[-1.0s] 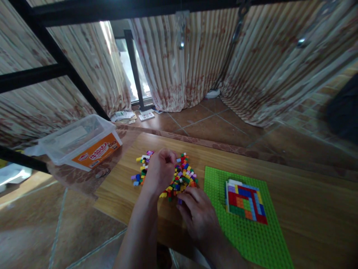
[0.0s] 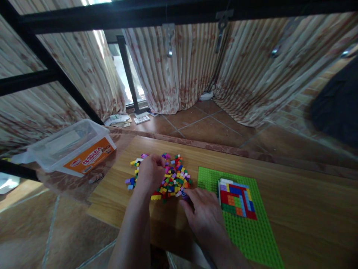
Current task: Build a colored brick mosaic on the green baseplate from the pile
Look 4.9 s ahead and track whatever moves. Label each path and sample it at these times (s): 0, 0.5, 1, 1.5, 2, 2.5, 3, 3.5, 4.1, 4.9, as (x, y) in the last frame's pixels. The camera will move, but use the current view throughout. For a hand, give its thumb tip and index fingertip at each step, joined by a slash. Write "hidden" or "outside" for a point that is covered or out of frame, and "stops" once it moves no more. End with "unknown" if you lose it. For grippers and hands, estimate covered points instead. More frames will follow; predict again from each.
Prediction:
light blue square brick: (183, 193) (183, 192) (184, 190) (235, 173) (253, 173) (247, 175) (243, 178) (242, 181) (238, 184) hidden
orange square brick: (186, 185) (186, 185) (186, 185) (191, 181) (196, 177) hidden hidden hidden hidden hidden
left hand: (158, 171)/(164, 171) (160, 167)/(165, 166) (162, 169)/(166, 167) (185, 182)/(192, 181) (196, 180)/(200, 182) (222, 182)/(222, 185) (223, 180)/(221, 188) (222, 177)/(219, 189) (220, 177)/(217, 188) (222, 177)/(223, 176)
right hand: (184, 199)/(184, 194) (183, 197)/(181, 191) (188, 195)/(181, 187) (237, 175)/(233, 169) (250, 175)/(249, 169) (249, 175)/(243, 172) (247, 179)/(240, 175) (247, 182)/(239, 179) (243, 184)/(236, 182) (230, 181)/(226, 178)

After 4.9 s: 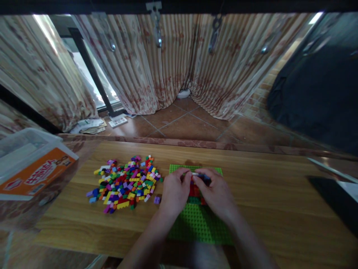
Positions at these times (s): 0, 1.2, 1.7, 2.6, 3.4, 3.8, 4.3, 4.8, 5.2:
narrow yellow brick: hidden hidden hidden hidden hidden (183, 178) (192, 179) (196, 180) (196, 180)
left hand: (190, 173)/(192, 171) (193, 175)/(196, 175) (192, 176)/(197, 177) (129, 183)/(136, 180) (148, 172)/(150, 174) (188, 185)/(183, 180) (191, 180)/(187, 182) (190, 181)/(189, 174) (194, 183)/(191, 175)
right hand: (195, 176)/(194, 173) (205, 176)/(203, 171) (204, 180)/(202, 175) (207, 177)/(206, 173) (211, 168)/(210, 165) (188, 186)/(185, 175) (194, 185)/(190, 176) (199, 187)/(194, 177) (199, 186)/(194, 177)

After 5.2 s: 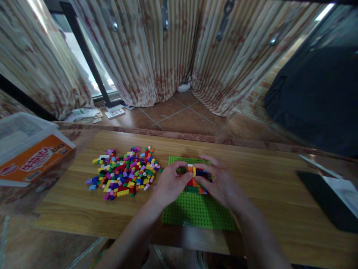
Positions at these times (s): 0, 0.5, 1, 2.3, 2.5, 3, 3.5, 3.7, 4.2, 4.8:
left hand: (192, 174)/(190, 167) (193, 168)/(192, 167) (192, 168)/(192, 168) (194, 175)/(191, 167) (194, 176)/(190, 167) (194, 176)/(191, 167) (194, 166)/(192, 168) (194, 167)/(192, 169) (194, 167)/(191, 170) (184, 160)/(187, 163)
right hand: (197, 177)/(192, 168) (197, 177)/(193, 165) (198, 176)/(194, 167) (200, 173)/(194, 167) (203, 173)/(198, 166) (200, 172)/(199, 172) (200, 173)/(199, 172) (199, 172)/(198, 172) (199, 169)/(198, 170) (198, 168)/(200, 167)

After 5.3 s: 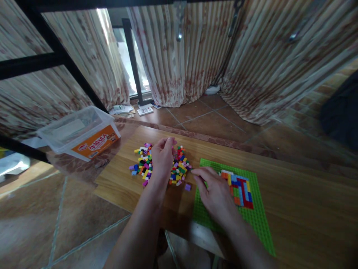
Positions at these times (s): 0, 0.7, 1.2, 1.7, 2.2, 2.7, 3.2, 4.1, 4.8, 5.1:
small dark purple brick: hidden hidden (181, 171) (179, 169) (196, 159) (243, 169) (236, 172) (233, 171) (234, 172) hidden
left hand: (175, 138)/(177, 141) (167, 139)/(168, 141) (176, 142)/(176, 142) (179, 141)/(178, 142) (182, 142)/(181, 143) (196, 149)/(192, 150) (204, 151)/(198, 152) (211, 161)/(208, 162) (227, 189)/(226, 184) (230, 188)/(230, 181)
right hand: (195, 176)/(189, 175) (179, 171)/(174, 168) (184, 172)/(180, 174) (180, 172)/(176, 172) (198, 161)/(194, 162) (244, 167)/(241, 167) (237, 173)/(235, 170) (233, 170)/(229, 165) (234, 171)/(231, 166) (235, 167)/(233, 164)

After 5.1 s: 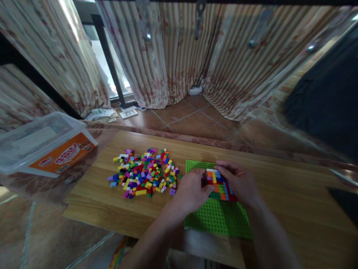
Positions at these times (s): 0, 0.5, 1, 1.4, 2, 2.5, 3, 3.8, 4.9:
small dark green brick: (180, 176) (195, 170) (210, 164) (224, 158) (221, 172) (221, 170) (221, 171) hidden hidden
light purple square brick: (173, 191) (173, 191) (173, 191) (173, 191) (173, 191) (173, 191) (173, 191) (172, 191) (229, 175)
left hand: (213, 187)/(213, 180) (166, 147)/(167, 146) (165, 150)/(166, 149) (177, 154)/(177, 153) (185, 158)/(185, 157) (186, 161)/(186, 160) (186, 161)/(186, 161) (169, 154)/(169, 151) (174, 156)/(174, 152)
right hand: (216, 166)/(215, 163) (182, 176)/(178, 173) (173, 180)/(168, 178) (223, 160)/(218, 156) (226, 171)/(218, 171) (224, 170)/(219, 165) (223, 171)/(218, 164) (176, 191)/(172, 189) (228, 177)/(226, 177)

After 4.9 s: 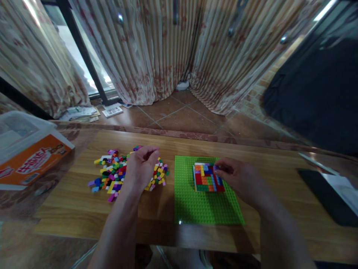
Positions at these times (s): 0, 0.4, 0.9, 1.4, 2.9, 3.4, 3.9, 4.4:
small yellow brick: hidden hidden hidden hidden (160, 182) (161, 183) (171, 167) (184, 163)
left hand: (161, 153)/(161, 150) (163, 153)/(164, 151) (163, 154)/(164, 151) (163, 154)/(164, 152) (142, 146)/(144, 142) (134, 160)/(143, 147) (170, 165)/(175, 162) (184, 165)/(189, 164)
right hand: (215, 170)/(213, 170) (213, 171)/(210, 170) (213, 170)/(208, 166) (214, 160)/(213, 158) (195, 167)/(190, 167) (164, 186)/(160, 179) (176, 170)/(172, 159) (187, 167)/(186, 156)

